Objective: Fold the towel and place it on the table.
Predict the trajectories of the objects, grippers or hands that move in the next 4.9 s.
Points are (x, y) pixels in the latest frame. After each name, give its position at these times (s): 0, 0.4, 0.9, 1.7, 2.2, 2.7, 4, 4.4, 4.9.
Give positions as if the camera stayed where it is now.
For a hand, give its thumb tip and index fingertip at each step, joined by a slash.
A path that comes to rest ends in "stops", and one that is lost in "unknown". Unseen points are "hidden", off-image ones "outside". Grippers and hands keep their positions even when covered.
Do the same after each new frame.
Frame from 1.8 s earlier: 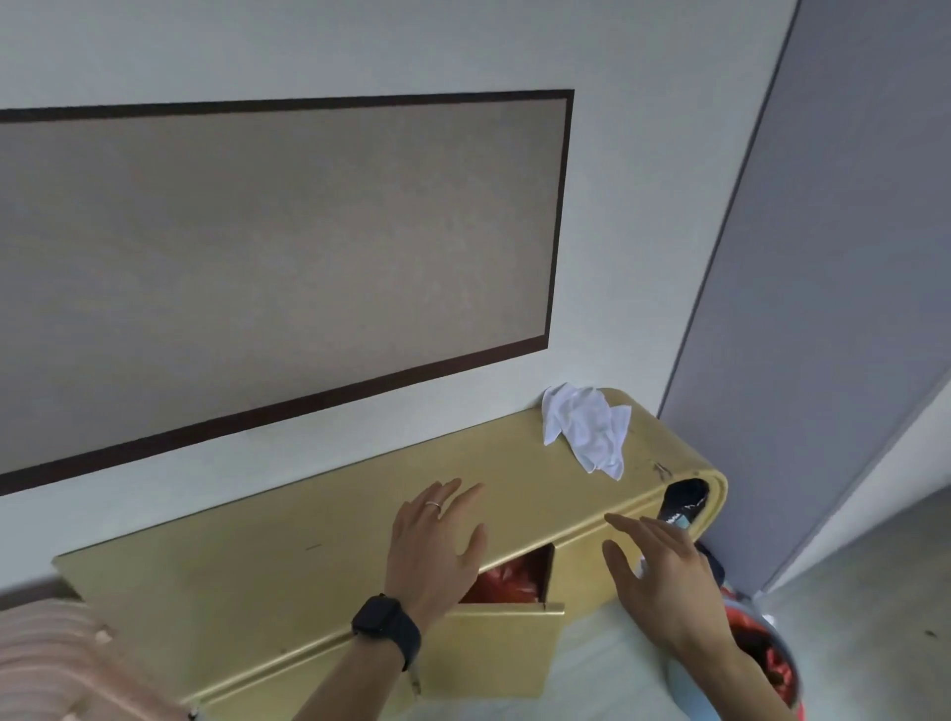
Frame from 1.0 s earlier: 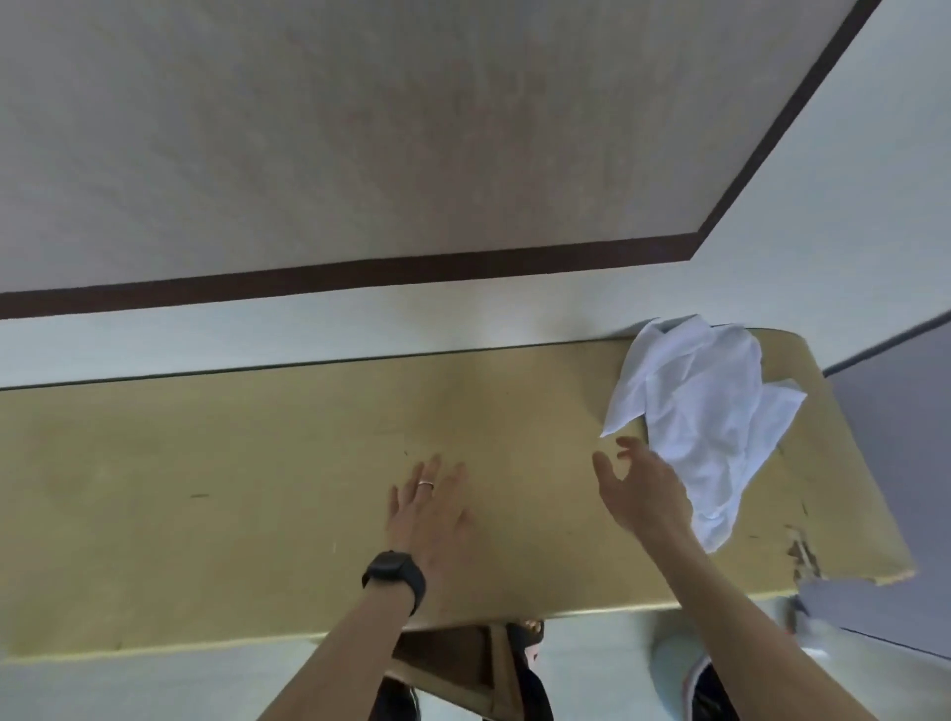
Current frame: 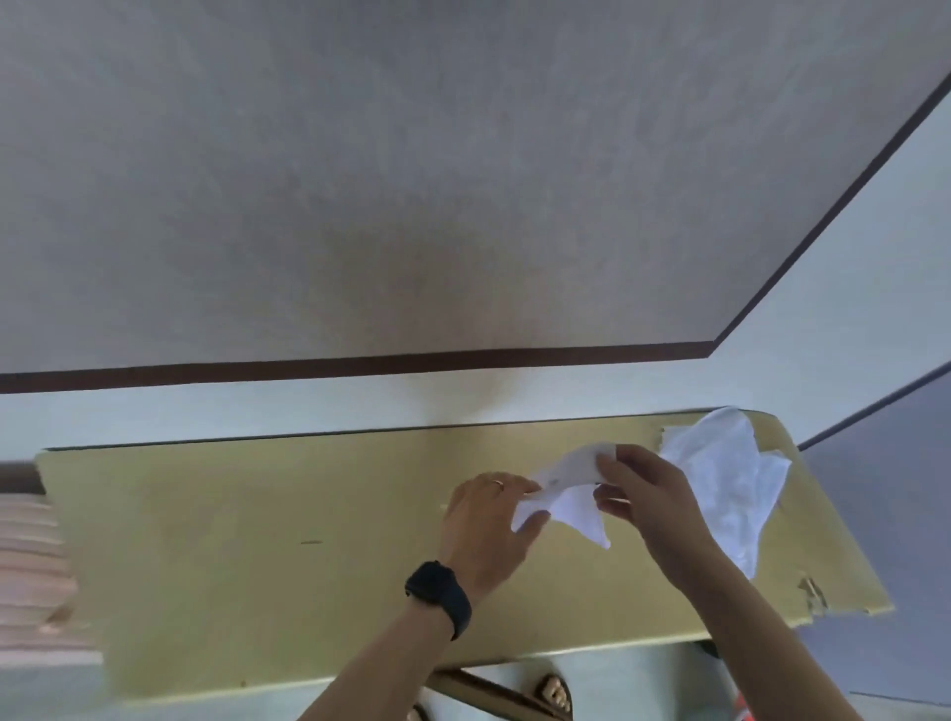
small white towel: (571, 491) (436, 587) (420, 544) (409, 584) (409, 602) (417, 598) (413, 596) (414, 554) (419, 563)
left hand: (543, 502)/(536, 475) (377, 561)/(378, 557) (323, 506)/(334, 503) (315, 663)/(318, 670) (331, 610)/(333, 606) (338, 556)/(340, 552) (373, 606)/(370, 561) (378, 613)/(375, 595) (388, 687)/(395, 641)
right hand: (602, 463)/(591, 462) (512, 564)/(519, 530) (505, 503)/(498, 491) (495, 651)/(490, 647) (473, 614)/(473, 607) (478, 549)/(481, 551) (430, 592)/(458, 554) (416, 524)/(412, 501) (435, 689)/(437, 634)

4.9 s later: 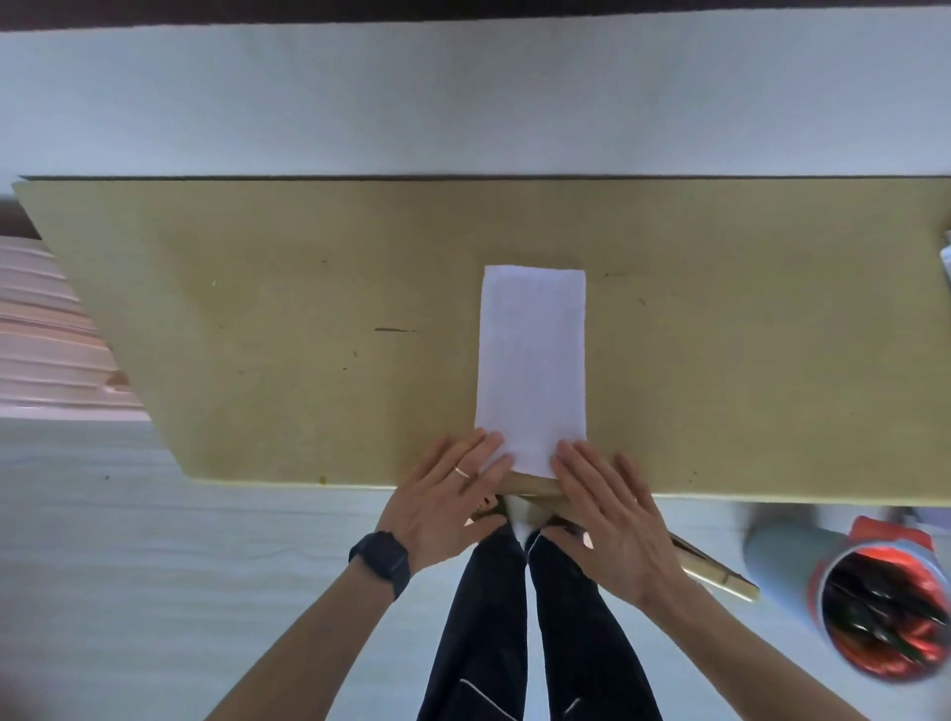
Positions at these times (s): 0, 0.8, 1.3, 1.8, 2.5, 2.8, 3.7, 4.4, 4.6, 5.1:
small white towel: (532, 369) (543, 375) (540, 356) (540, 355) (537, 357) (540, 357) (552, 280) outside hidden hidden
left hand: (495, 504)/(502, 457) (506, 415)/(500, 402) (503, 302)/(498, 309) (504, 304)/(488, 308) (525, 373)/(500, 306) (502, 327)/(468, 305) (455, 268)/(449, 254) unknown
right hand: (554, 515)/(561, 457) (591, 427)/(590, 426) (599, 310)/(588, 323) (594, 315)/(599, 330) (557, 368)/(585, 318) (577, 342)/(613, 335) (649, 254)/(651, 237) outside unknown

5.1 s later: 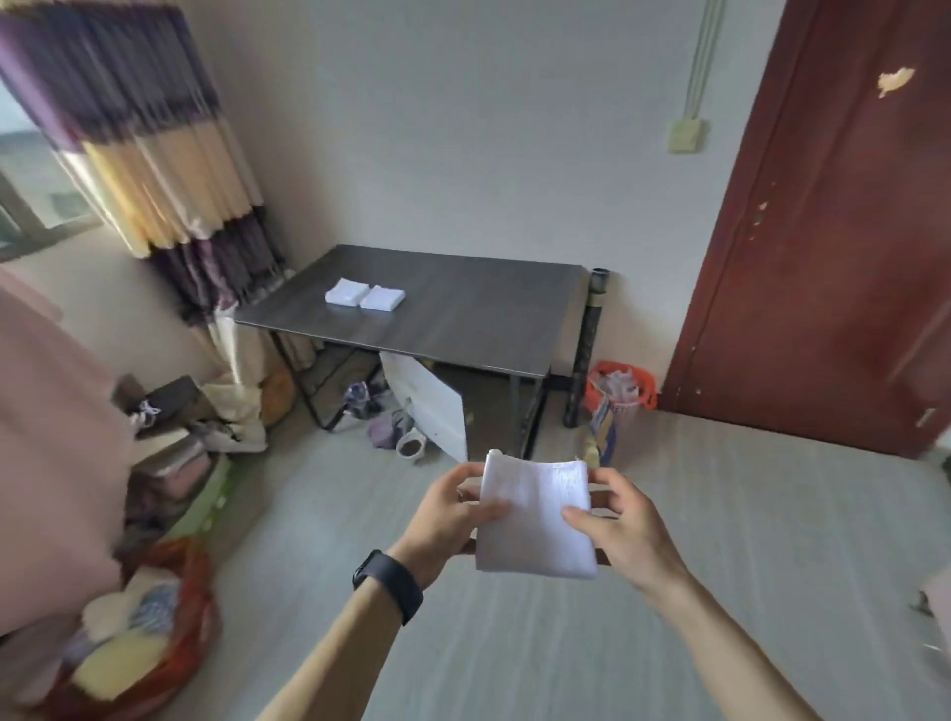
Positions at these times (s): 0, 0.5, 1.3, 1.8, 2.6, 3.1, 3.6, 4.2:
small white towel: (536, 516) (356, 346) (333, 280) (365, 277) (383, 294) (382, 292) (382, 289) (385, 297)
left hand: (514, 507)/(504, 481) (341, 341)/(337, 333) (322, 277)/(323, 278) (357, 271)/(358, 275) (378, 286)/(378, 290) (376, 283)/(376, 285) (374, 284)/(376, 278) (381, 297)/(385, 291)
right hand: (566, 512)/(574, 482) (377, 338)/(382, 323) (346, 276)/(349, 269) (376, 271)/(381, 270) (397, 291)/(401, 293) (397, 289)/(402, 292) (394, 292)/(403, 291) (391, 296)/(405, 292)

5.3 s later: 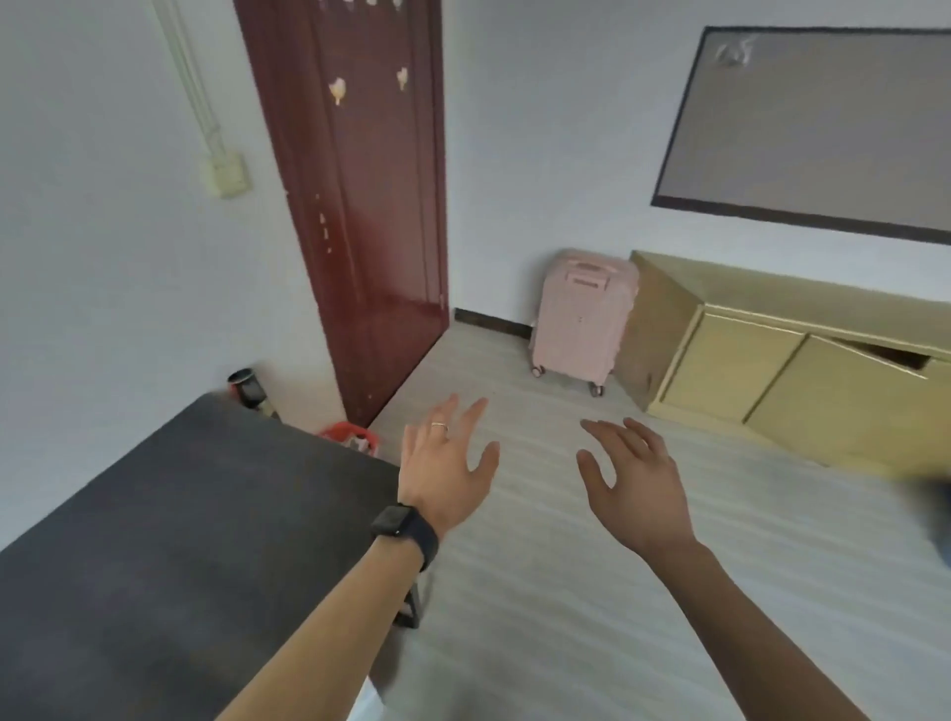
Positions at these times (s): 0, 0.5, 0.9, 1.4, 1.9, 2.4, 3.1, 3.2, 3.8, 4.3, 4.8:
small white towel: hidden outside outside outside outside outside outside outside outside (888, 265) (870, 242)
left hand: (495, 443)/(483, 397) (880, 297)/(875, 259) outside outside outside (941, 277)/(935, 272) (909, 321)/(899, 310) (907, 321)/(899, 311) outside (858, 240)/(856, 243) (846, 219)/(842, 222)
right hand: (585, 452)/(584, 427) outside outside outside outside outside outside outside outside (939, 253)/(937, 251) (926, 238)/(922, 237)

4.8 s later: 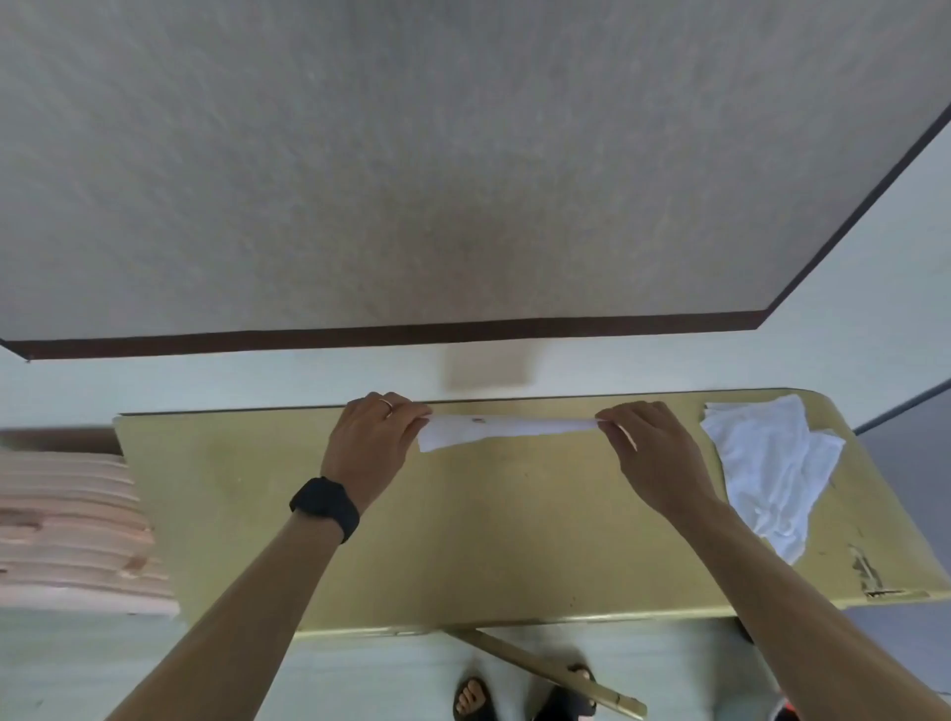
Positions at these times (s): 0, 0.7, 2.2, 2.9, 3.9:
small white towel: (505, 427) (493, 585) (495, 569) (481, 514) (485, 549)
left hand: (416, 417)/(418, 411) (429, 639)/(434, 634) (424, 531)/(425, 533) (438, 569)/(440, 583) (458, 621)/(467, 611)
right hand: (611, 426)/(604, 420) (582, 634)/(575, 635) (555, 522)/(554, 520) (491, 496)/(488, 469) (524, 617)/(520, 613)

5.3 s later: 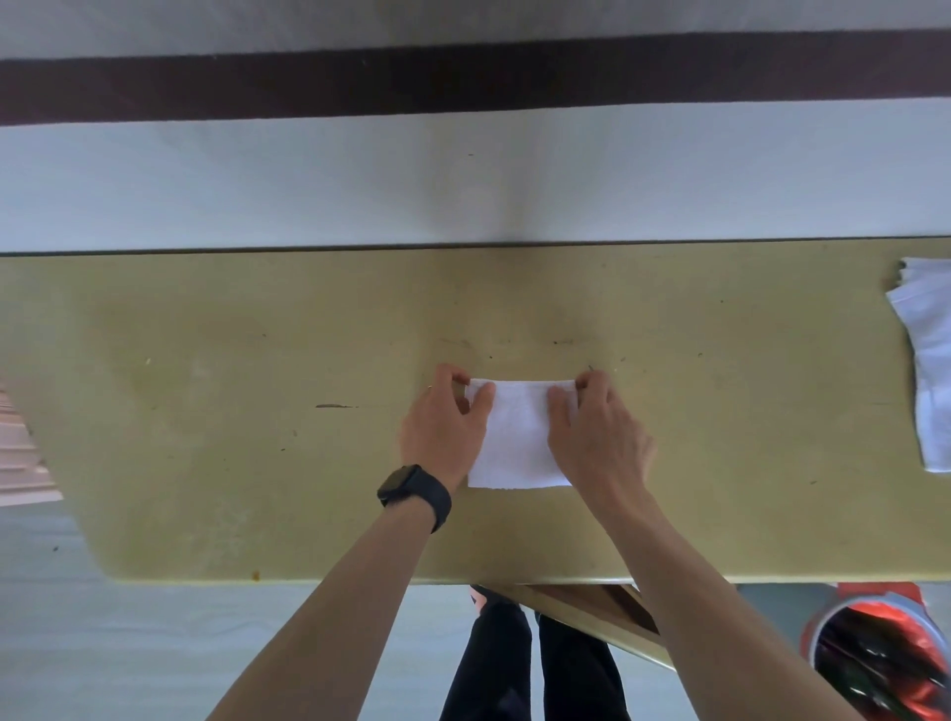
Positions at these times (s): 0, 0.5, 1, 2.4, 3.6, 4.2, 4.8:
left hand: (484, 380)/(465, 378) (503, 455)/(489, 391) (490, 400)/(458, 393) unknown
right hand: (568, 388)/(584, 393) (540, 446)/(556, 392) (557, 406)/(589, 400) unknown

